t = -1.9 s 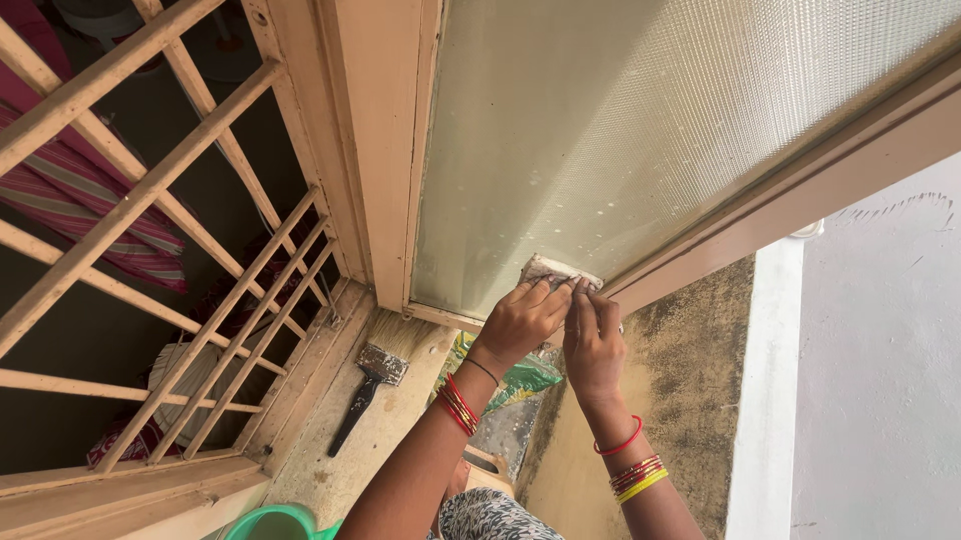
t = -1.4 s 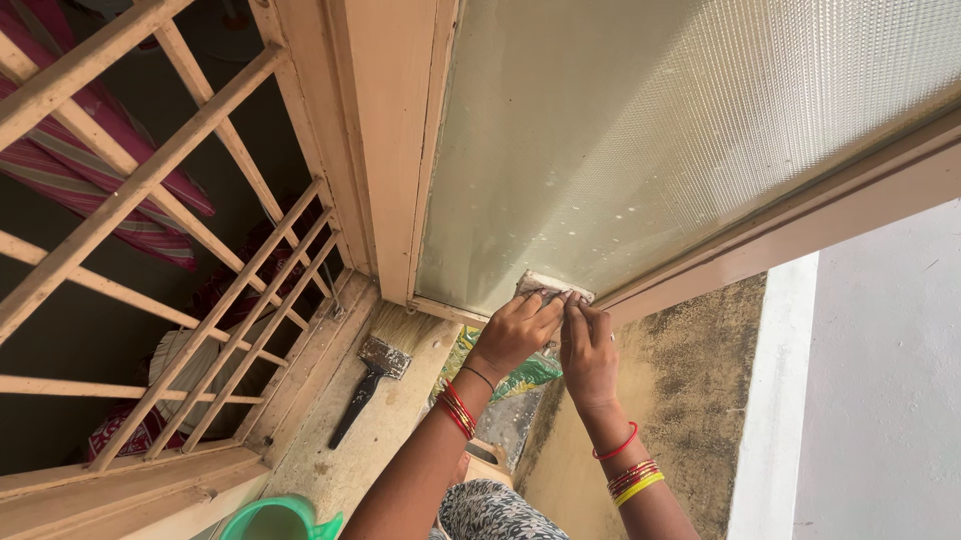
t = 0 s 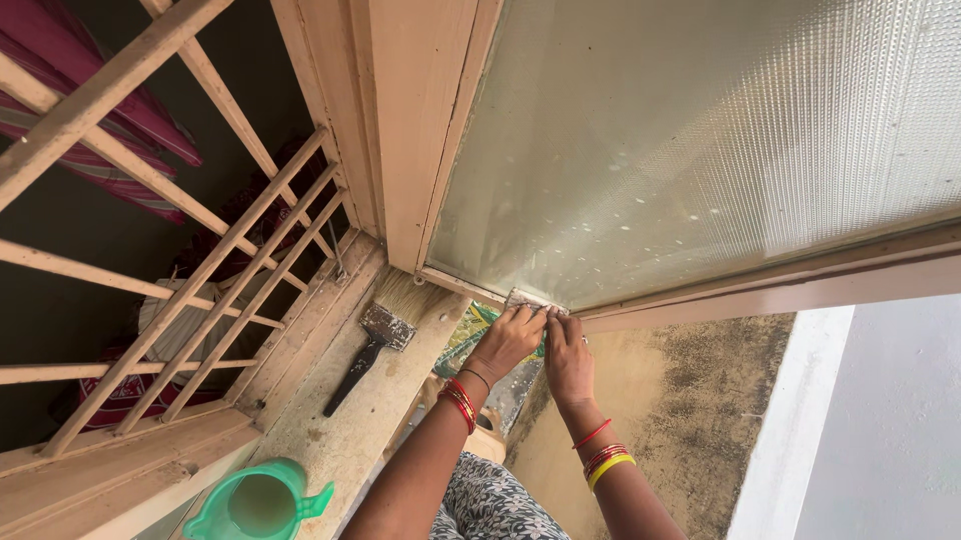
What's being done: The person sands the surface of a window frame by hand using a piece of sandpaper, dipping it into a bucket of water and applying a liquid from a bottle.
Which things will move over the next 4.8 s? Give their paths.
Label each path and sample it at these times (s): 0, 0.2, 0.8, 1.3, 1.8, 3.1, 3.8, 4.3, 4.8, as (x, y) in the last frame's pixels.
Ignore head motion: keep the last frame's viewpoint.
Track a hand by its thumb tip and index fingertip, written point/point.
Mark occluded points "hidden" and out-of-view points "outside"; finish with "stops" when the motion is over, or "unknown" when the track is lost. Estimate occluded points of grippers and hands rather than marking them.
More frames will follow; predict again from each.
folded piece of sandpaper: (535, 303) (531, 303) (520, 309) (497, 302) (402, 347) (368, 484) outside outside outside
black-handled paintbrush: (386, 330) (386, 330) (386, 330) (386, 330) (386, 330) (380, 342) (373, 394) (370, 431) (335, 496)
green plastic mug: (257, 504) (257, 504) (257, 504) (257, 504) (257, 504) (257, 504) (257, 504) outside outside
left hand: (529, 329)/(541, 311) (525, 331)/(537, 311) (518, 335)/(526, 323) (498, 324)/(504, 308) (406, 368)/(397, 359) (352, 498)/(349, 478) outside outside outside
right hand: (549, 333)/(551, 312) (546, 334)/(548, 313) (535, 332)/(535, 316) (515, 330)/(514, 301) (460, 367)/(463, 336) (388, 354)/(393, 354) (387, 406)/(389, 400) (386, 440)/(390, 435) (353, 504)/(353, 499)

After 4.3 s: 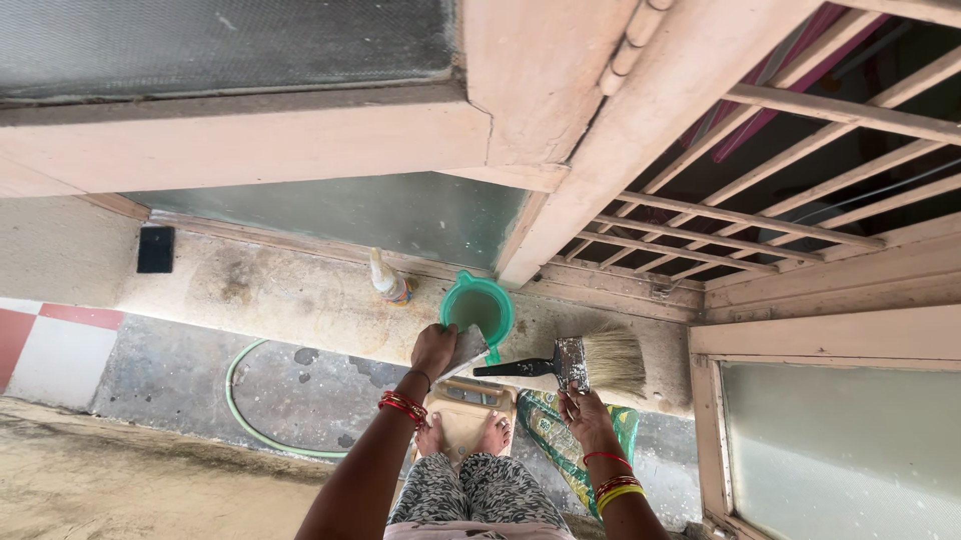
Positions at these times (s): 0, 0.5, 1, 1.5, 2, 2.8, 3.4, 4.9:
folded piece of sandpaper: (466, 348) (379, 375) (311, 375) (301, 351) (287, 346) (294, 376) (365, 386) (336, 423)
black-handled paintbrush: (568, 363) (501, 351) (427, 345) (398, 328) (381, 331) (357, 392) stops
green plastic mug: (476, 312) (390, 335) (311, 332) (289, 309) (276, 308) (241, 349) stops
clear spray bottle with colourful label: (387, 279) (387, 279) (387, 279) (387, 279) (387, 279) (387, 279) (387, 279) (411, 312)
left hand: (452, 325)/(448, 341) (365, 352)/(361, 369) (295, 352)/(296, 371) (282, 330)/(286, 351) (270, 324)/(271, 341) (266, 364)/(286, 374) (341, 370)/(353, 370) (318, 414)/(323, 413)
right hand: (569, 381)/(572, 382) (506, 369)/(508, 366) (445, 362)/(443, 360) (425, 346)/(423, 348) (417, 350)/(419, 354) (414, 374)/(411, 370) (367, 389)/(373, 383) (372, 323)/(389, 283)

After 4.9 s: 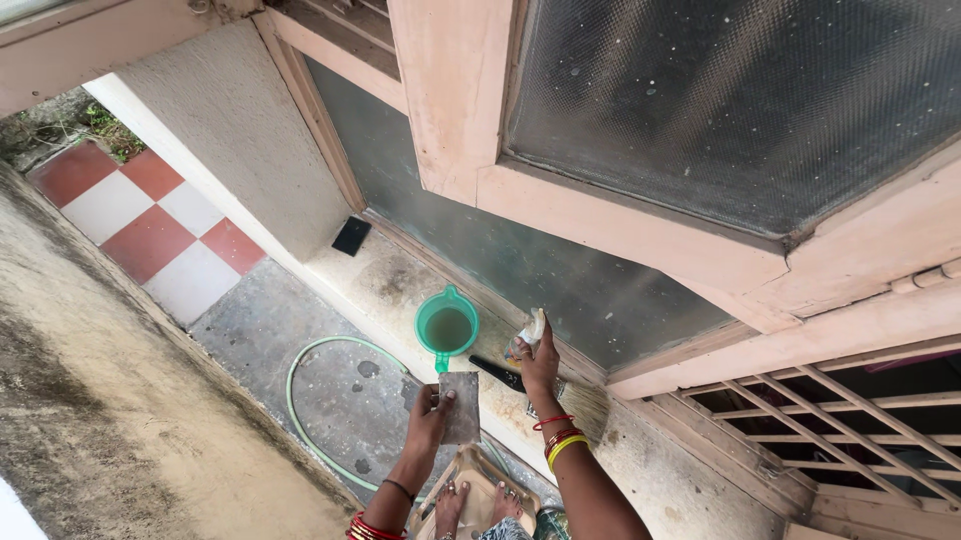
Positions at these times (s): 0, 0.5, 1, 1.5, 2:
folded piece of sandpaper: (459, 407) (457, 373) (484, 335) (543, 267) (539, 225)
clear spray bottle with colourful label: (524, 342) (515, 346) (565, 363) (645, 353) (664, 344)
left hand: (451, 392)/(451, 393) (443, 358)/(451, 340) (476, 290)/(494, 299) (546, 212)/(562, 211) (545, 168)/(559, 179)
right hand: (516, 337)/(544, 311) (507, 335)/(548, 298) (583, 338)/(627, 288) (697, 307)/(729, 270) (738, 294)/(745, 265)

